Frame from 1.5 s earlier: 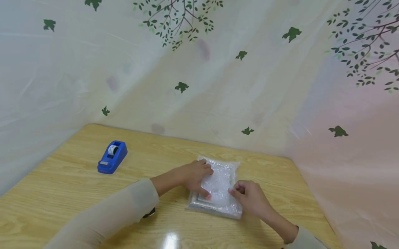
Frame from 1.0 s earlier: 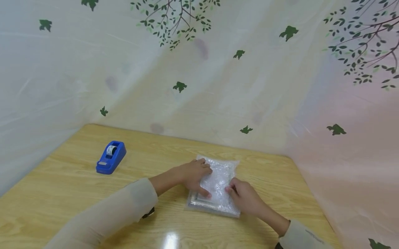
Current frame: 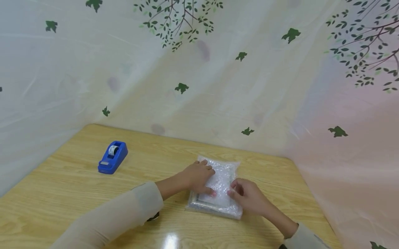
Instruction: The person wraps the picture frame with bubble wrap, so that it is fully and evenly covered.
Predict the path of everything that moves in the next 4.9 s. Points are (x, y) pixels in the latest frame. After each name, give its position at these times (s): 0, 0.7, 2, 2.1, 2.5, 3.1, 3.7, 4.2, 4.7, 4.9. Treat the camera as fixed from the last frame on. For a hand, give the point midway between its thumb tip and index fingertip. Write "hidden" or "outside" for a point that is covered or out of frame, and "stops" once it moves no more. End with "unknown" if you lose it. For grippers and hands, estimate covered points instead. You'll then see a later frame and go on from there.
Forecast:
left hand: (215, 183) (215, 183) (214, 182) (214, 182) (213, 183) (212, 173) stops
right hand: (229, 191) (222, 179) (224, 185) (224, 185) (223, 185) (224, 185) (222, 181) stops

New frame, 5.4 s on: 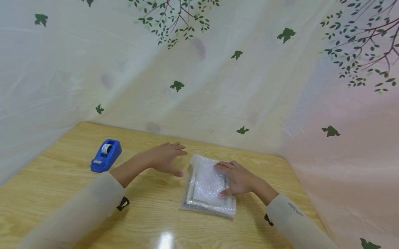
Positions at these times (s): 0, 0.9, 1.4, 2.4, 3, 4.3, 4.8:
strip of clear tape: hidden hidden hidden hidden (98, 160) (91, 163) (80, 170)
left hand: (185, 163) (128, 140) (104, 151) (99, 158) (97, 159) (88, 160) (93, 163)

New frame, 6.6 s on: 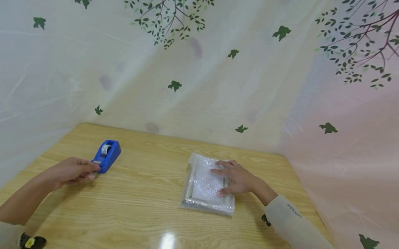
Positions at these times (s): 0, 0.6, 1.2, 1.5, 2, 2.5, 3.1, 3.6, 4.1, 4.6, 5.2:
strip of clear tape: (94, 169) (96, 169) (96, 170) (96, 170) (96, 171) (97, 172) (108, 174) (131, 167) (153, 165) (168, 166) (182, 169)
left hand: (99, 170) (100, 170) (101, 169) (100, 169) (100, 169) (101, 171) (111, 173) (132, 170) (155, 168) (170, 168) (183, 171)

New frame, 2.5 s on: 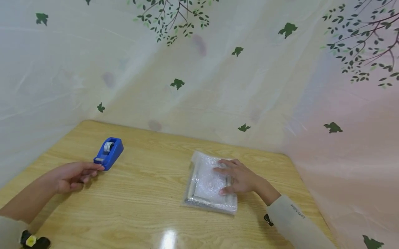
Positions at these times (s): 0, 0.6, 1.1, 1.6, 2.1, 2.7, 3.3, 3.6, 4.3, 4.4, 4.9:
strip of clear tape: (100, 170) (111, 172) (133, 165) (156, 163) (171, 164) (184, 167) (195, 168) (199, 167) (205, 169) (205, 169) (211, 168)
left hand: (103, 169) (114, 171) (134, 168) (158, 166) (172, 167) (185, 170) (194, 170) (199, 170) (206, 170) (206, 170) (211, 170)

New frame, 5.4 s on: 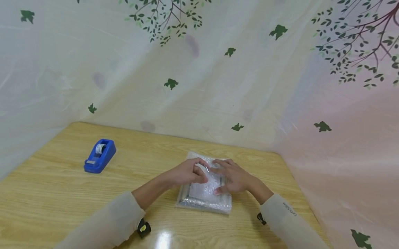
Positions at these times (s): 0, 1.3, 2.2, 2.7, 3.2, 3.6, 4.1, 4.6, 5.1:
left hand: (208, 174) (207, 179) (204, 179) (202, 175) (202, 177) (201, 181) (200, 183) (203, 185) (202, 190)

